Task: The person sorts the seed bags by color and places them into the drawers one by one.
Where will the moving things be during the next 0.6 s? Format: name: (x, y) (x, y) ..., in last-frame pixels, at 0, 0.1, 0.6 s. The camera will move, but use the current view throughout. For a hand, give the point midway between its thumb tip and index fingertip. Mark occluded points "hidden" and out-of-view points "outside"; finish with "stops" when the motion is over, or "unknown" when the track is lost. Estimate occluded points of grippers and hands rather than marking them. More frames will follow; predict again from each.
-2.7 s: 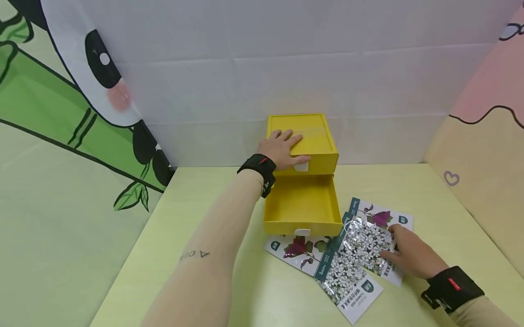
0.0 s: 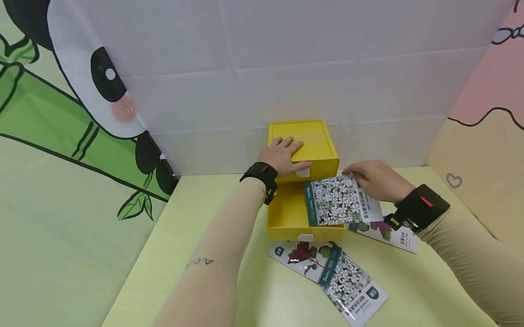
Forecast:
white-flower seed packet: (342, 201) (341, 201) (328, 207)
right hand: (339, 174) (337, 175) (323, 191)

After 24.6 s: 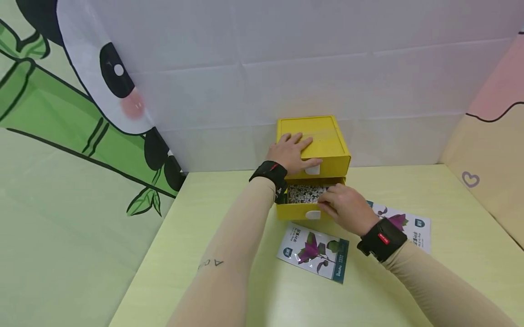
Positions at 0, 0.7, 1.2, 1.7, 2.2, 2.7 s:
yellow plastic drawer: (312, 200) (312, 194) (313, 186) (315, 178) stops
right hand: (310, 206) (311, 177) (311, 166) (312, 160) stops

